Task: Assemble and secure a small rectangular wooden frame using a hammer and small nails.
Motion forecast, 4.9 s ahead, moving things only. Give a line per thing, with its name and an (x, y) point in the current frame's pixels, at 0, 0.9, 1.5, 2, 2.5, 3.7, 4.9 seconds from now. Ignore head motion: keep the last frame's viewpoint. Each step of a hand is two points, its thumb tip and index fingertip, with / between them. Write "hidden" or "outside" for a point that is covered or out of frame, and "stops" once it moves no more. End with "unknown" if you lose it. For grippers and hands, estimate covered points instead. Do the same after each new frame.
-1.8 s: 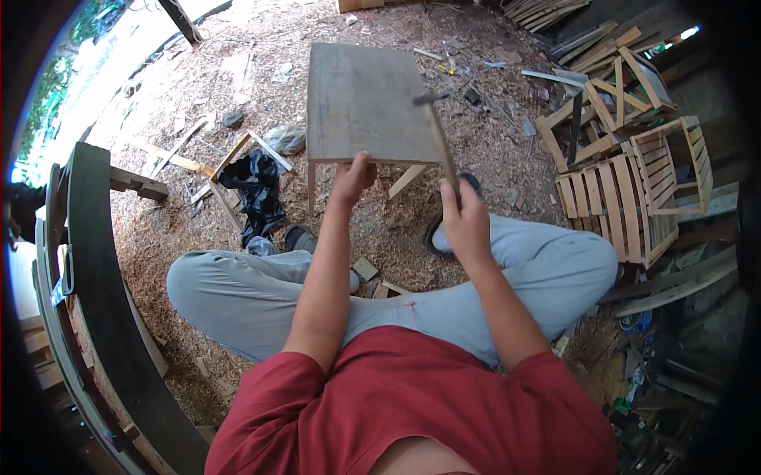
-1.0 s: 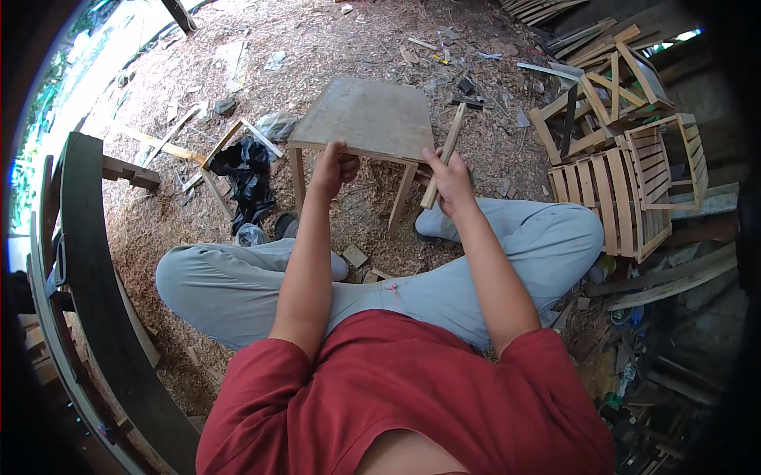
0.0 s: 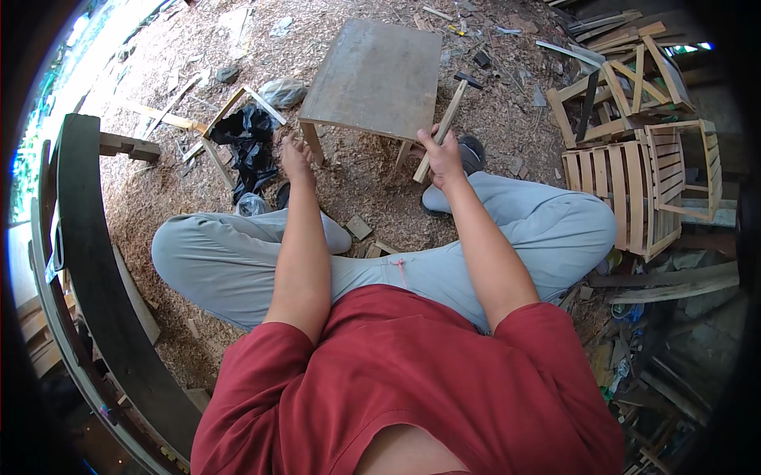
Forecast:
wooden frame with grey plywood top: (375, 81) (387, 61) (368, 74) (374, 73) (371, 79) (378, 69) (408, 70)
wooden-handled hammer: (444, 127) (455, 117) (438, 119) (440, 119) (437, 125) (440, 119) (452, 106)
left hand: (283, 138)/(298, 135) (393, 135)/(401, 130) (384, 126)/(394, 131) (384, 126)/(393, 128) (386, 131)/(386, 138) (390, 121)/(386, 121) (372, 101)/(380, 105)
right hand: (419, 131)/(431, 131) (428, 119)/(440, 118) (413, 127)/(425, 127) (413, 130)/(426, 128) (411, 134)/(424, 133) (411, 128)/(423, 129) (422, 115)/(434, 123)

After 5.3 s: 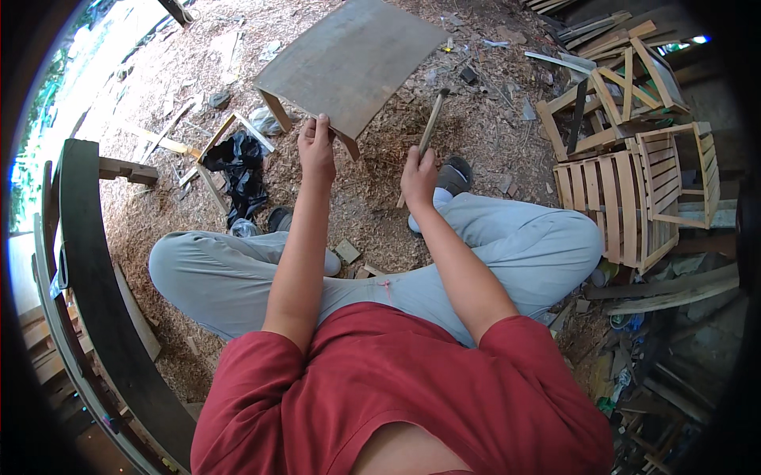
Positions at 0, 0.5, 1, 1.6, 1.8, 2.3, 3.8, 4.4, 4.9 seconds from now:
wooden frame with grey plywood top: (351, 65) (309, 63) (297, 63) (178, 52) (156, 72) (155, 123) (166, 160) (166, 155) (165, 154)
wooden-handled hammer: (424, 140) (370, 173) stops
left hand: (324, 117)/(331, 116) (301, 119)/(309, 115) (302, 124)/(308, 117) (175, 99)/(198, 102) (158, 109)/(179, 110) (172, 141)/(181, 136) (179, 168)/(188, 166) (176, 164)/(185, 159) (183, 163)/(186, 159)
right hand: (411, 147)/(415, 154) (373, 147)/(386, 144) (334, 124)/(336, 118) (222, 92)/(223, 84) (204, 88)/(203, 82) (223, 112)/(222, 109) (253, 157)/(251, 153) (250, 159)/(249, 157) (250, 161)/(249, 159)

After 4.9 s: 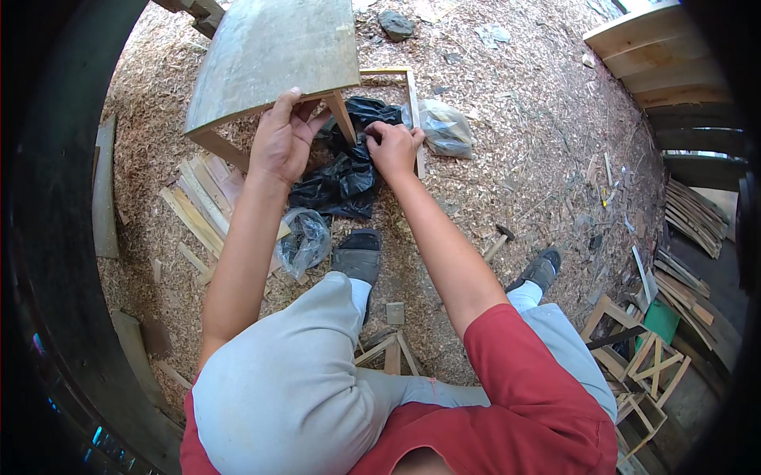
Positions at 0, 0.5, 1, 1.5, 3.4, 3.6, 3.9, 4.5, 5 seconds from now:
wooden frame with grey plywood top: (279, 57) (368, 53) (611, 152) (586, 159) (585, 187) stops
small nail: hidden hidden (621, 285) (592, 253) (572, 234) stops
left hand: (295, 90)/(304, 85) (396, 101)/(409, 101) (572, 211)/(570, 201) (551, 213)/(549, 206) (553, 220)/(542, 229) (549, 246)/(530, 245) (582, 226)/(589, 220) (572, 231)/(572, 223) (572, 230)/(572, 222)
right hand: (370, 138)/(372, 134) (479, 145)/(480, 142) (616, 288)/(623, 283) (598, 256)/(600, 252) (574, 236)/(578, 234) (572, 238)/(577, 236) stops

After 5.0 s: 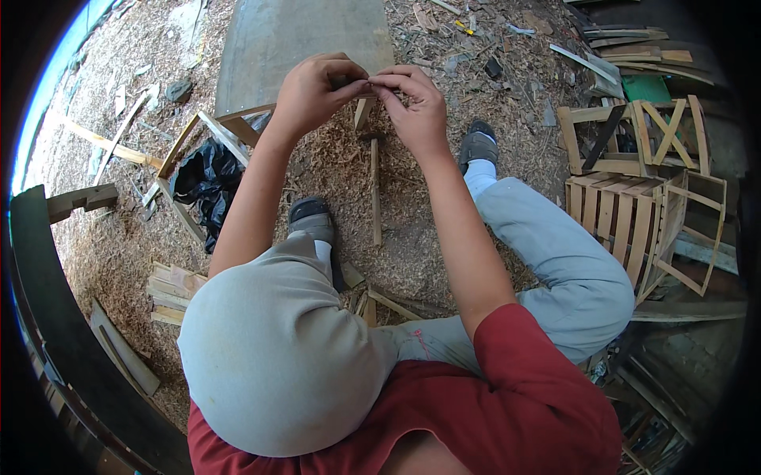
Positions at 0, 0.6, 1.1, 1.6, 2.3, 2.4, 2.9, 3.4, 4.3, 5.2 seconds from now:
wooden-handled hammer: (376, 186) (376, 186) (376, 186) (376, 186) (435, 144) (447, 130) (430, 143) (430, 140) (430, 139) (415, 146)
small nail: (369, 81) (371, 82) (372, 85) (372, 87) (372, 90) (372, 90) (374, 92) (374, 95) stops
left hand: (362, 83)/(359, 78) (363, 79)/(359, 76) (367, 85)/(363, 80) (365, 86)/(359, 80) (366, 90)/(363, 85) (368, 90)/(363, 84) (367, 94)/(363, 86) (369, 96)/(363, 88) (368, 97)/(362, 90) (350, 104)/(356, 77)
right hand: (380, 90)/(375, 80) (389, 83)/(386, 74) (391, 87)/(386, 78) (389, 155)/(393, 149) (431, 144)/(432, 140) (444, 134)/(442, 124) (433, 155)/(432, 119) (434, 157)/(433, 113) (435, 161)/(438, 113) (424, 167)/(416, 127)

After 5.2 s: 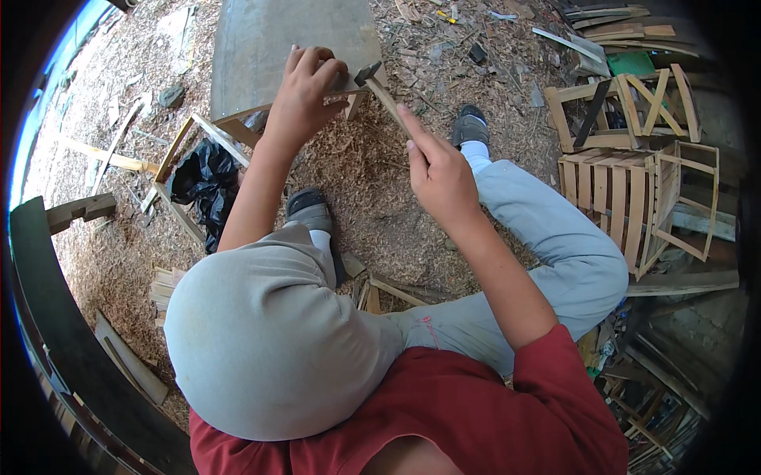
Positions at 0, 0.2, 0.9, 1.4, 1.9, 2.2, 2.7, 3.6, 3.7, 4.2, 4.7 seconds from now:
wooden-handled hammer: (403, 122) (405, 118) (406, 114) (394, 125) (424, 95) (419, 92) (394, 113) (416, 149) (406, 162) (375, 166) (375, 166)
left hand: (339, 91)/(343, 65) (337, 86)/(340, 75) (336, 92)/(342, 84) (338, 92)/(341, 85) (339, 91)/(341, 83) (339, 92)/(341, 83) (339, 95)/(340, 86) (340, 89)/(339, 80) (340, 90)/(340, 82) (338, 99)/(339, 87) (273, 132)/(291, 142)
right hand: (414, 144)/(404, 106) (414, 145)/(408, 102) (416, 144)/(407, 99) (411, 152)/(399, 110) (429, 130)/(437, 77) (422, 135)/(423, 84) (414, 147)/(400, 100) (416, 165)/(425, 131) (406, 177)/(415, 145) (363, 84)/(358, 84) (362, 96)/(361, 91)

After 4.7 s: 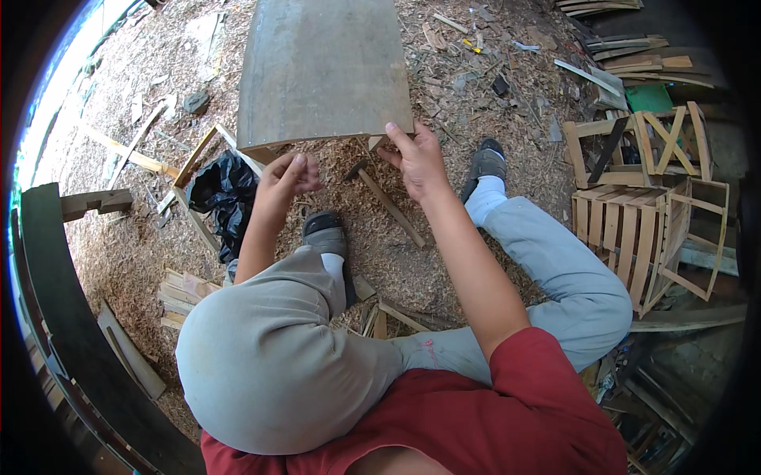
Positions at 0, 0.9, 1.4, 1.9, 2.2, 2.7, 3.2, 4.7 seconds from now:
wooden frame with grey plywood top: (325, 71) (372, 75) (379, 82) (378, 85) (381, 87) (376, 85) stops
left hand: (298, 154)/(314, 166) (302, 118)/(314, 123) (318, 145)/(348, 154) (315, 148)/(332, 152) (295, 141)/(308, 135) (296, 133)/(317, 126) (261, 123)/(277, 115) (267, 132)/(267, 133)
right hand: (388, 126)/(387, 120) (422, 128)/(417, 110) (421, 135)/(416, 117) (418, 138)/(415, 121) (422, 138)/(418, 121) (416, 138)/(414, 118) (411, 139)/(409, 121) (462, 103)/(448, 94)

